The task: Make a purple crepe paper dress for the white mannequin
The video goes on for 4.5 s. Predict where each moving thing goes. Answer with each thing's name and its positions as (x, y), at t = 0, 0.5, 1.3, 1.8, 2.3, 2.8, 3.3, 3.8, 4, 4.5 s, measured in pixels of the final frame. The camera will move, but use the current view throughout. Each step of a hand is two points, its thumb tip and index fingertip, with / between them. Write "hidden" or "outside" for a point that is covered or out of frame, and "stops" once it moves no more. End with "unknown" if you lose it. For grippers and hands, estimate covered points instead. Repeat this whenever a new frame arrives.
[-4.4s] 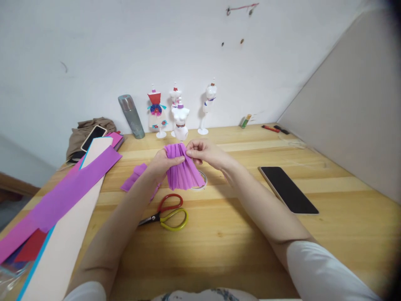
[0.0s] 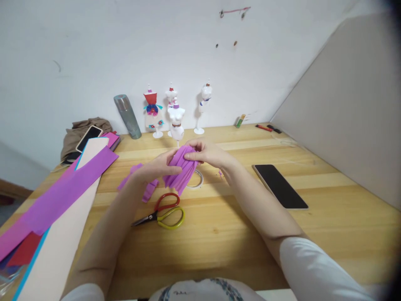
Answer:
large pleated purple crepe paper: (182, 168) (175, 154) (174, 154) (175, 156) (175, 157) stops
left hand: (184, 170)/(189, 152) (183, 155)/(183, 150) (183, 152)/(182, 150) (186, 154)/(185, 151) stops
right hand: (183, 158)/(183, 156) (186, 140)/(182, 141) (180, 146)/(183, 147) (177, 148)/(183, 148) (179, 144)/(182, 150) (181, 150)/(181, 149) (179, 153)/(183, 152) stops

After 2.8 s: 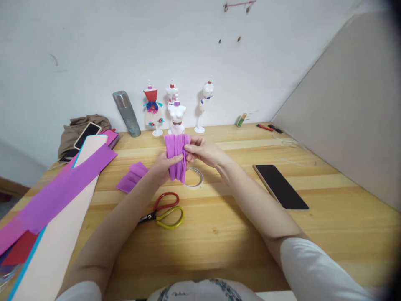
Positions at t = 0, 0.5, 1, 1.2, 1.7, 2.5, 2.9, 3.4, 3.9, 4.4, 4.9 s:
left hand: (186, 155)/(186, 152) (186, 153)/(189, 153) (186, 154)/(187, 151) (187, 155)/(184, 152) (186, 156)/(185, 152) (181, 152)/(187, 154) (180, 152)/(183, 151) (176, 151)/(183, 149) (182, 151)/(186, 151) (183, 154)/(184, 152) (184, 157)/(184, 153)

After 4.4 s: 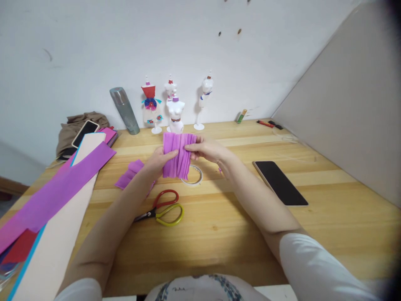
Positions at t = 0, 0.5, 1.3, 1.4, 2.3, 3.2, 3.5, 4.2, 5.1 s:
large pleated purple crepe paper: (178, 155) (178, 156) (178, 155) (178, 154) (174, 153) (175, 153) (175, 153) (179, 167) (181, 188)
right hand: (182, 150)/(186, 149) (178, 149)/(183, 150) (178, 148)/(182, 149) (177, 148)/(181, 148) (182, 156)/(181, 151) (180, 153)/(183, 151) (177, 153)/(181, 153) (180, 170)/(180, 165) (180, 186)/(178, 181)

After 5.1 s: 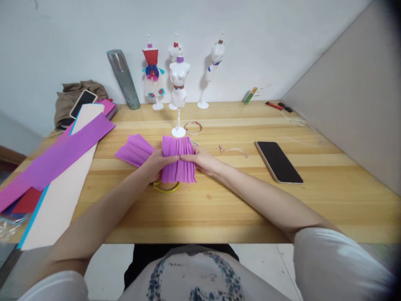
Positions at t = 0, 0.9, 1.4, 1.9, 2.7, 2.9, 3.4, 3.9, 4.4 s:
large pleated purple crepe paper: (179, 159) (162, 158) (117, 125) (148, 146) (175, 142) (169, 127) (163, 128) (171, 135) (170, 132)
loosely folded purple crepe paper piece: (136, 151) (136, 151) (137, 150) (121, 137) stops
scissors with red and yellow handles: (160, 183) (160, 183) (145, 173) (139, 167) (126, 153) stops
left hand: (184, 157)/(183, 149) (177, 158)/(175, 151) (127, 120)/(131, 126) (158, 148)/(158, 144) (183, 142)/(185, 133) (179, 125)/(177, 112) (172, 120)/(167, 116) (175, 123)/(177, 124) (171, 128)/(172, 120)
right hand: (178, 157)/(176, 153) (174, 150)/(172, 155) (145, 175)/(140, 162) unknown

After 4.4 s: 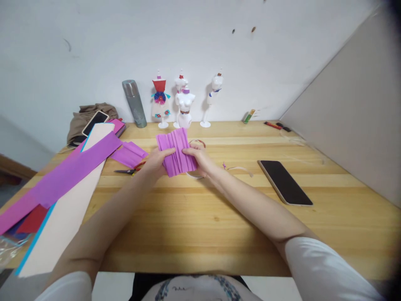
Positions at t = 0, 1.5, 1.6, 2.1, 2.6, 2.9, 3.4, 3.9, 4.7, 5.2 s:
left hand: (178, 148)/(178, 139) (181, 150)/(178, 145) (181, 150)/(177, 145) (181, 150)/(177, 146) (181, 151)/(177, 144) (181, 150)/(177, 146) (183, 151)/(178, 147) stops
right hand: (180, 151)/(183, 151) (176, 156)/(181, 155) (177, 157)/(181, 155) (178, 159)/(181, 157) (179, 159)/(181, 157) (183, 159)/(185, 158) (179, 160)/(179, 155) (180, 154)/(185, 154) (180, 155)/(185, 158) (179, 157)/(188, 160)

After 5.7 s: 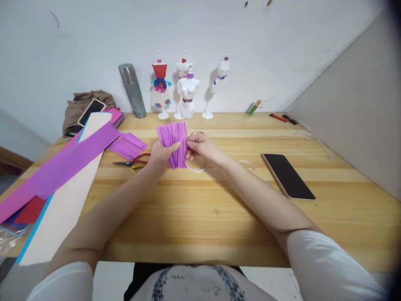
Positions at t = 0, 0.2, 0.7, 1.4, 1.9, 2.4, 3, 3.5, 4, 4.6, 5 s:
large pleated purple crepe paper: (174, 145) (174, 145) (175, 144) (174, 143) (175, 146) (175, 145) (176, 146) (176, 148) (177, 151) stops
left hand: (185, 142)/(179, 138) (186, 142)/(179, 139) (184, 141)/(178, 138) (184, 140)/(176, 136) (187, 143)/(180, 139) (188, 142)/(182, 137) (190, 144)/(183, 138) (188, 148)/(183, 137) (188, 151)/(182, 138) (190, 154)/(185, 141) (190, 155)/(185, 141)
right hand: (182, 145)/(187, 149) (181, 145)/(186, 149) (180, 137)/(185, 146) (181, 139)/(186, 146) (180, 142)/(188, 149) (180, 143)/(182, 143) (181, 145)/(181, 142) (183, 148)/(182, 143) (183, 151)/(179, 145) stops

